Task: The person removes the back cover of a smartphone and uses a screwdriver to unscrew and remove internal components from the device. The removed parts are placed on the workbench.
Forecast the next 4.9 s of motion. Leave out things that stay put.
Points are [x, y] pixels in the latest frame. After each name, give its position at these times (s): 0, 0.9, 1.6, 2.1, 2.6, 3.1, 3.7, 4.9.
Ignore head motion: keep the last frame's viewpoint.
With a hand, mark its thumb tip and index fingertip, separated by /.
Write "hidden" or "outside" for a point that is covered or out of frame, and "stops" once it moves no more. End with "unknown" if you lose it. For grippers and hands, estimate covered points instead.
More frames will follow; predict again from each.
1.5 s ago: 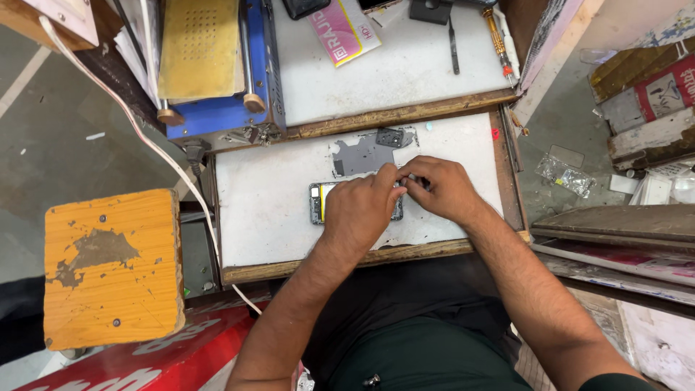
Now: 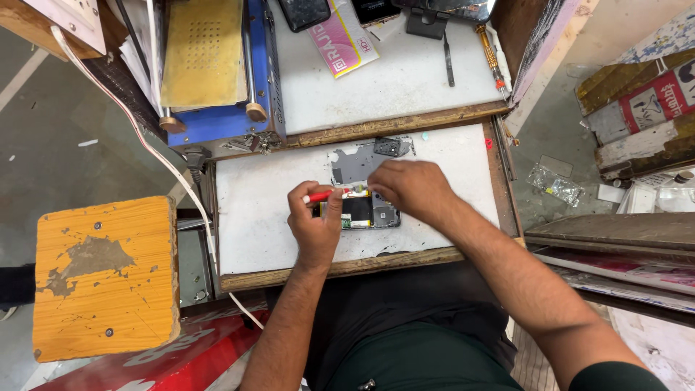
red-handled precision screwdriver: [329, 195] [337, 195] hidden hidden hidden [371, 179] hidden [327, 186]
left hand: [341, 185]/[315, 177] [351, 186]/[330, 171] [380, 187]/[371, 169] [373, 188]/[385, 170] [377, 180]/[373, 156] [375, 178]/[362, 164] [379, 179]/[383, 155] [342, 176]/[320, 163]
right hand: [370, 189]/[372, 182] [364, 168]/[372, 162] [374, 153]/[379, 153] [392, 181]/[396, 177] [386, 188]/[386, 182] [394, 188]/[383, 183] [395, 186]/[385, 180] [381, 194]/[378, 187]

